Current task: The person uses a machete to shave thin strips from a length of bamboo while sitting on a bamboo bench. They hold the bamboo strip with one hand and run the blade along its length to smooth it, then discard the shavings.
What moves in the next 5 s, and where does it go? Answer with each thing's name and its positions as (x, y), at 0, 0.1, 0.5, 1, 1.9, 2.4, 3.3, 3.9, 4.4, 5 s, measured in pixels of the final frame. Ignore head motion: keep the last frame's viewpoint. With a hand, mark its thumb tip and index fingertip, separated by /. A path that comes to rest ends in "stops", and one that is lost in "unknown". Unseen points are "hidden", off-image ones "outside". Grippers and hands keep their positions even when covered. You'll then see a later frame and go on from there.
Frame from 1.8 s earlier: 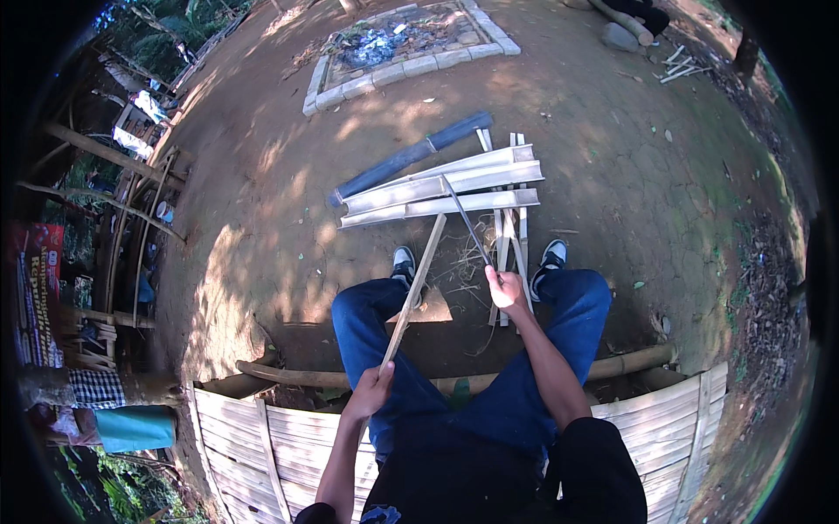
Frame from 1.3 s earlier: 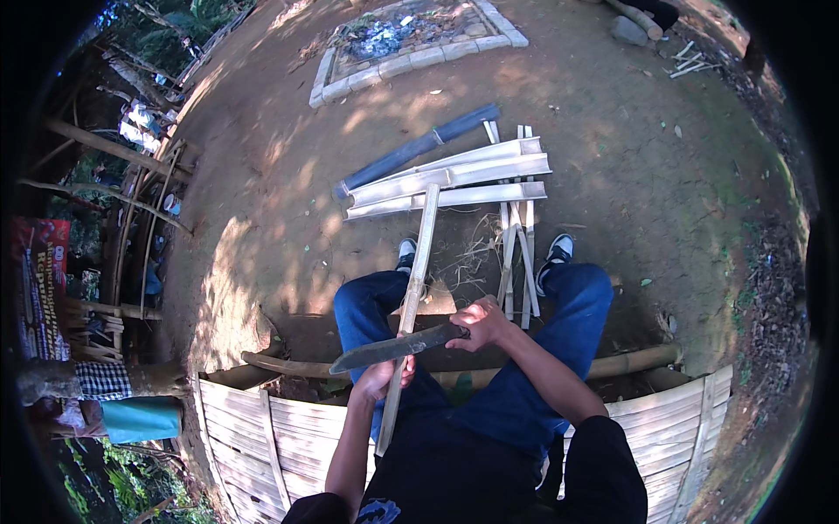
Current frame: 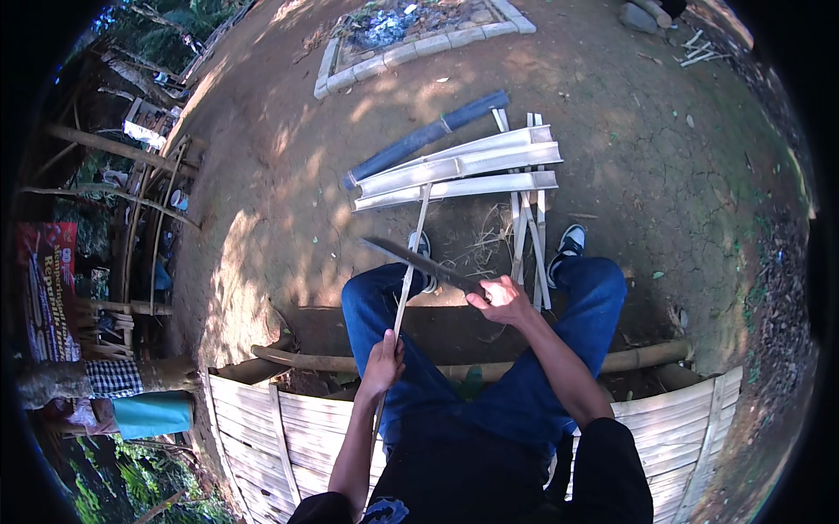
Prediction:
machete with dark blade: (430, 267) (414, 324) (456, 229) (425, 294) (465, 228) (485, 206) (421, 275) (412, 305) (417, 301) (499, 204)
long narrow bamboo strip: (401, 308) (406, 306) (409, 318) (404, 310) (407, 317) (412, 308) (411, 295) (428, 303) (417, 297) (362, 308)
left hand: (387, 327)/(397, 354) (393, 330)/(398, 355) (389, 352)/(395, 379) (383, 343)/(386, 372) (389, 351)/(401, 377) (384, 347)/(395, 374) (404, 334)/(400, 350) (411, 340)/(408, 357) (404, 327)/(401, 343) (353, 348)/(367, 374)
right hand: (465, 301)/(480, 295) (461, 332)/(475, 313) (479, 275)/(490, 282) (465, 311)/(480, 298) (493, 269)/(509, 276) (508, 252)/(513, 273) (461, 302)/(477, 288) (456, 324)/(474, 309) (456, 318)/(469, 296) (515, 242)/(527, 257)

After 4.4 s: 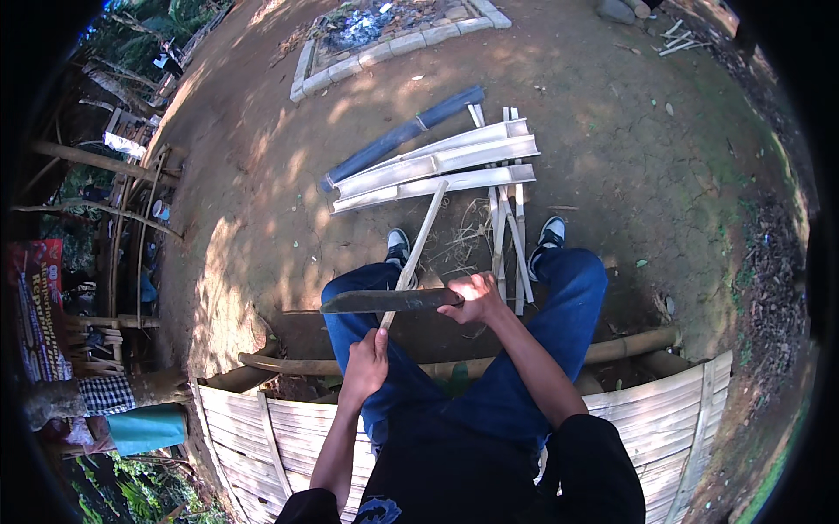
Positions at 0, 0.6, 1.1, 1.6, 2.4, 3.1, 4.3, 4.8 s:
machete with dark blade: (397, 300) (477, 200) (429, 243) (483, 191) (394, 332) (389, 333) (391, 305) (393, 315)
long narrow bamboo strip: (396, 296) (343, 309) (388, 292) (410, 301) (390, 296) (390, 297) (395, 294) (408, 307)
left hand: (385, 326)/(383, 343) (335, 350)/(351, 375) (374, 331)/(381, 353) (382, 349)/(386, 364) (393, 340)/(389, 340) (393, 342)/(394, 342) (391, 333)/(390, 318) (399, 349)/(399, 330)
right hand: (437, 315)/(449, 292) (494, 236)/(508, 251) (459, 281)/(476, 281) (494, 233)/(498, 253) (436, 331)/(454, 306) (434, 337)/(454, 315) (434, 321)/(451, 306) (436, 320)/(451, 298)

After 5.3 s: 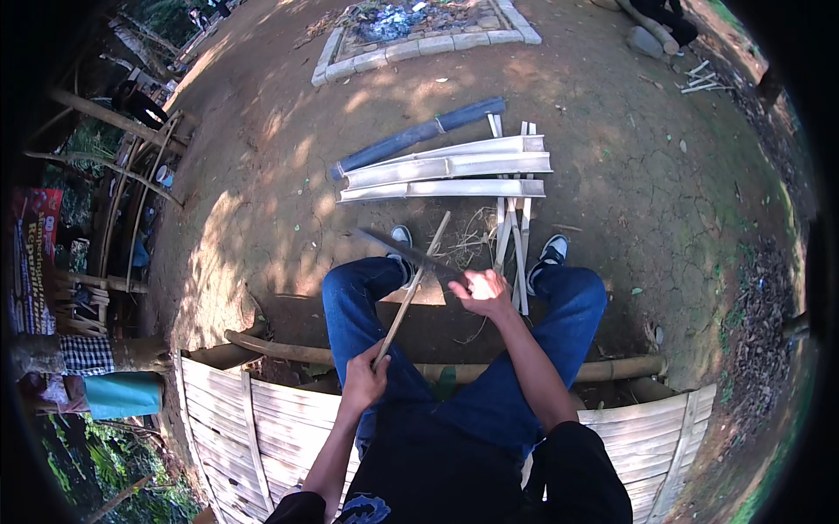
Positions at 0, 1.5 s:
machete with dark blade: (419, 258) (393, 313)
left hand: (386, 358)/(386, 339) (390, 356)/(386, 363)
right hand: (450, 285)/(468, 285) (438, 322)/(454, 306)

